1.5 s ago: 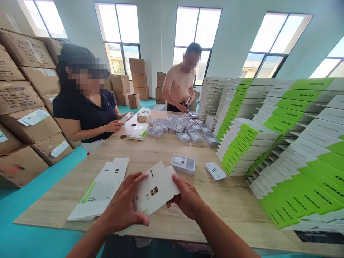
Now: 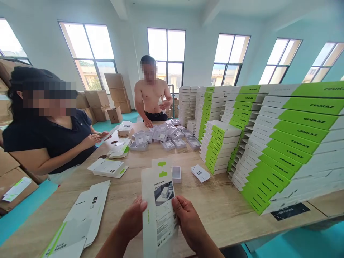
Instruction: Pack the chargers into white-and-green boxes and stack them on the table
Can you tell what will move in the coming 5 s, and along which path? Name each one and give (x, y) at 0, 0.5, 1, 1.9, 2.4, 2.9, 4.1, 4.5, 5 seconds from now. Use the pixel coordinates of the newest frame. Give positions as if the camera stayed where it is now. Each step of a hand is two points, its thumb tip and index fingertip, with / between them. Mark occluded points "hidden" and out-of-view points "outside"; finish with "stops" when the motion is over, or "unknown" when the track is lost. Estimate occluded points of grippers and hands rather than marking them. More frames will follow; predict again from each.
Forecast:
white-and-green cardboard charger box: (159, 208) (173, 205) (171, 206) (168, 226) (164, 216) (163, 212) (164, 208) (167, 203) (168, 202)
left hand: (150, 199)/(167, 186) (151, 224)/(174, 195) (159, 219)/(176, 198) (155, 223)/(165, 225) (153, 218)/(160, 221) (156, 218)/(175, 207) (151, 223)/(154, 210) (153, 212)/(158, 199) (154, 211)/(158, 197)
right hand: (173, 199)/(167, 209) (187, 190)/(165, 196) (171, 197)/(172, 211) (169, 214)/(181, 229) (170, 206)/(178, 219) (176, 222)/(172, 209) (171, 217)/(167, 203) (176, 212)/(174, 198) (178, 210)/(178, 196)

